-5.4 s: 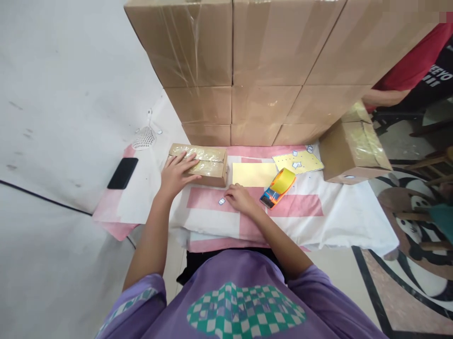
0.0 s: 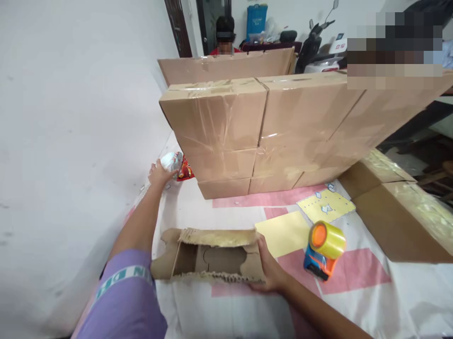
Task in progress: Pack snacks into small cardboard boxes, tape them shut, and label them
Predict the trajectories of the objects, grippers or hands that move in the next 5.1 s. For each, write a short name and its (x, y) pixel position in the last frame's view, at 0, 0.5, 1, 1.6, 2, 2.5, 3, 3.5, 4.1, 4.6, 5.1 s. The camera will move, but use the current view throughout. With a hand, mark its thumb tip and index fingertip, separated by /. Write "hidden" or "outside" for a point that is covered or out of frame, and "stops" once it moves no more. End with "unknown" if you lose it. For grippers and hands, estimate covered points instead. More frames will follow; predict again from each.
small cardboard box with printed flap: (211, 257) (213, 254) (224, 267) (227, 282) (233, 282) outside (227, 331) (218, 320) (224, 309) (232, 309) (226, 301)
pink and pale blue soft pack: (171, 162) (131, 178) (152, 204) (203, 266) (220, 321) (229, 316) (218, 304) (222, 304) (228, 307) hidden hidden
left hand: (174, 168)/(162, 168) (136, 183)/(138, 180) unknown
right hand: (247, 289)/(253, 232) (247, 290)/(251, 232) (248, 287)/(239, 276) outside/(264, 291) outside/(244, 284) (280, 336)/(266, 284) (268, 311)/(260, 280) (266, 301)/(259, 281) (258, 280)/(241, 258) (264, 280)/(246, 257) (334, 272)/(330, 258)

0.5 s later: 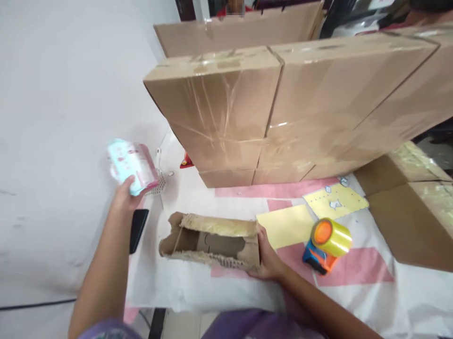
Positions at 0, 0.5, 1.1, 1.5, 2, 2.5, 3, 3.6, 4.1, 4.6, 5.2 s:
small cardboard box with printed flap: (214, 243) (221, 263) (224, 274) (230, 273) (233, 338) (222, 319) (215, 304) (221, 296) (228, 298) (224, 288) (217, 261)
pink and pale blue soft pack: (133, 167) (153, 195) (200, 263) (211, 324) (223, 309) (216, 290) (220, 290) (224, 294) hidden hidden hidden
right hand: (245, 277)/(252, 225) (244, 283)/(236, 270) (255, 329)/(260, 281) (255, 325)/(242, 274) (272, 329)/(263, 279) (262, 305)/(257, 275) (261, 296)/(256, 276) (255, 273)/(240, 252) (261, 276)/(244, 253) (335, 276)/(333, 262) (331, 259)/(325, 248)

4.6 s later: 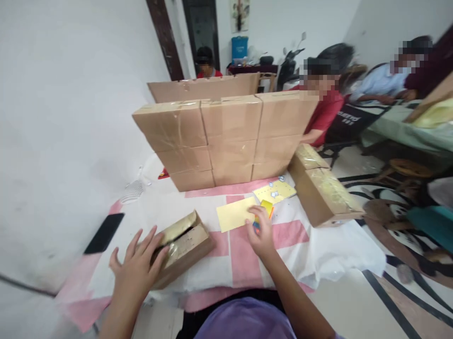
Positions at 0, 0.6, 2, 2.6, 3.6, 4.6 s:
small cardboard box with printed flap: (178, 249) (178, 237) (171, 238) (171, 238) (170, 237) (149, 234)
orange and blue tape dispenser with yellow roll: (264, 213) (262, 224) (306, 245) (277, 229) stops
strip of clear tape: hidden hidden hidden (211, 251) (170, 235) hidden
left hand: (162, 247)/(162, 232) (169, 251)/(173, 231) (232, 252)/(232, 254) (205, 257)/(194, 233) (174, 251)/(169, 241) (130, 255)/(125, 235)
right hand: (247, 220)/(246, 212) (260, 223)/(259, 219) (330, 245)/(307, 237) (252, 249)/(249, 240) (224, 202)/(223, 204) (210, 238)/(206, 239)

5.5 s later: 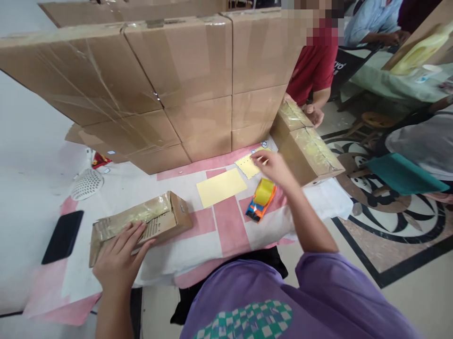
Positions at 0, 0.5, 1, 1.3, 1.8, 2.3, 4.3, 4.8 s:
small cardboard box with printed flap: (142, 229) (143, 227) (142, 223) (143, 223) (142, 223) (142, 223) (384, 257) (333, 202)
small white and blue sticker: (265, 144) (264, 143) (250, 154) (185, 209) (183, 204) hidden hidden hidden
left hand: (149, 236)/(144, 221) (150, 234)/(144, 218) (148, 234)/(145, 218) (149, 236)/(147, 222) (149, 236)/(147, 224) (150, 236)/(147, 222) (182, 228)/(176, 218) (185, 227)/(182, 220)
right hand: (252, 161)/(247, 160) (266, 147)/(262, 145) (246, 154)/(244, 156) (186, 207)/(185, 210) (184, 207)/(182, 203) (188, 224)/(178, 208) (410, 307)/outside (328, 220)/(378, 222)

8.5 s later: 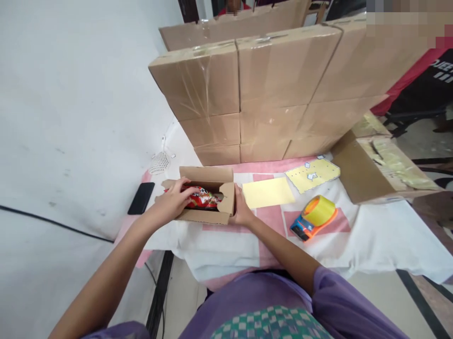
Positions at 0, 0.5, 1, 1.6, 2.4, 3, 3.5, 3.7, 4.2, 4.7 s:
red snack packet: (203, 199) (206, 201) (202, 208) hidden hidden hidden hidden hidden hidden hidden
orange and blue tape dispenser with yellow roll: (314, 218) (314, 218) (314, 218) (314, 218) (310, 223) (305, 228) (374, 242) (320, 227) (310, 222) (310, 222)
strip of clear tape: hidden hidden hidden hidden hidden (282, 280) (249, 252) (238, 226) (241, 232) (230, 223)
left hand: (189, 197)/(198, 193) (199, 198)/(205, 194) (172, 223)/(161, 198) (209, 211)/(205, 194) (280, 245)/(279, 246) (286, 265)/(275, 268) (244, 250)/(241, 256) (232, 231)/(229, 233) (235, 235)/(233, 236) (226, 238)/(221, 226)
right hand: (220, 219)/(234, 183) (220, 220)/(235, 183) (229, 207)/(223, 196) (271, 218)/(273, 206) unknown

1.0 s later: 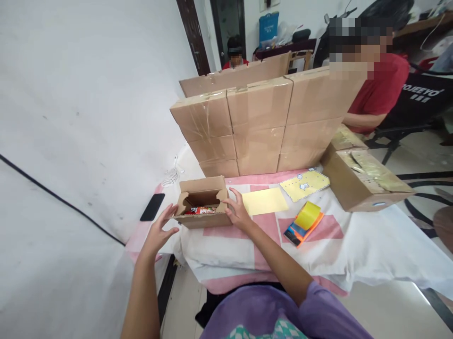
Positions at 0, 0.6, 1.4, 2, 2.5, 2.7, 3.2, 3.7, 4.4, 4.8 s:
orange and blue tape dispenser with yellow roll: (304, 223) (304, 223) (295, 223) (287, 224) (344, 232) (303, 226) (293, 220) stops
strip of clear tape: hidden hidden hidden (267, 271) (241, 250) (231, 224) (234, 231) (223, 220) (221, 198) (218, 199)
left hand: (176, 221)/(169, 202) (208, 214)/(205, 199) (265, 239)/(267, 243) (270, 256)/(262, 262) (236, 248)/(234, 254) (225, 228)/(224, 232) (228, 232)/(227, 235) (220, 234)/(218, 227) (218, 219)/(216, 206) (220, 220)/(215, 207)
right hand: (224, 208)/(220, 201) (259, 216)/(260, 206) unknown

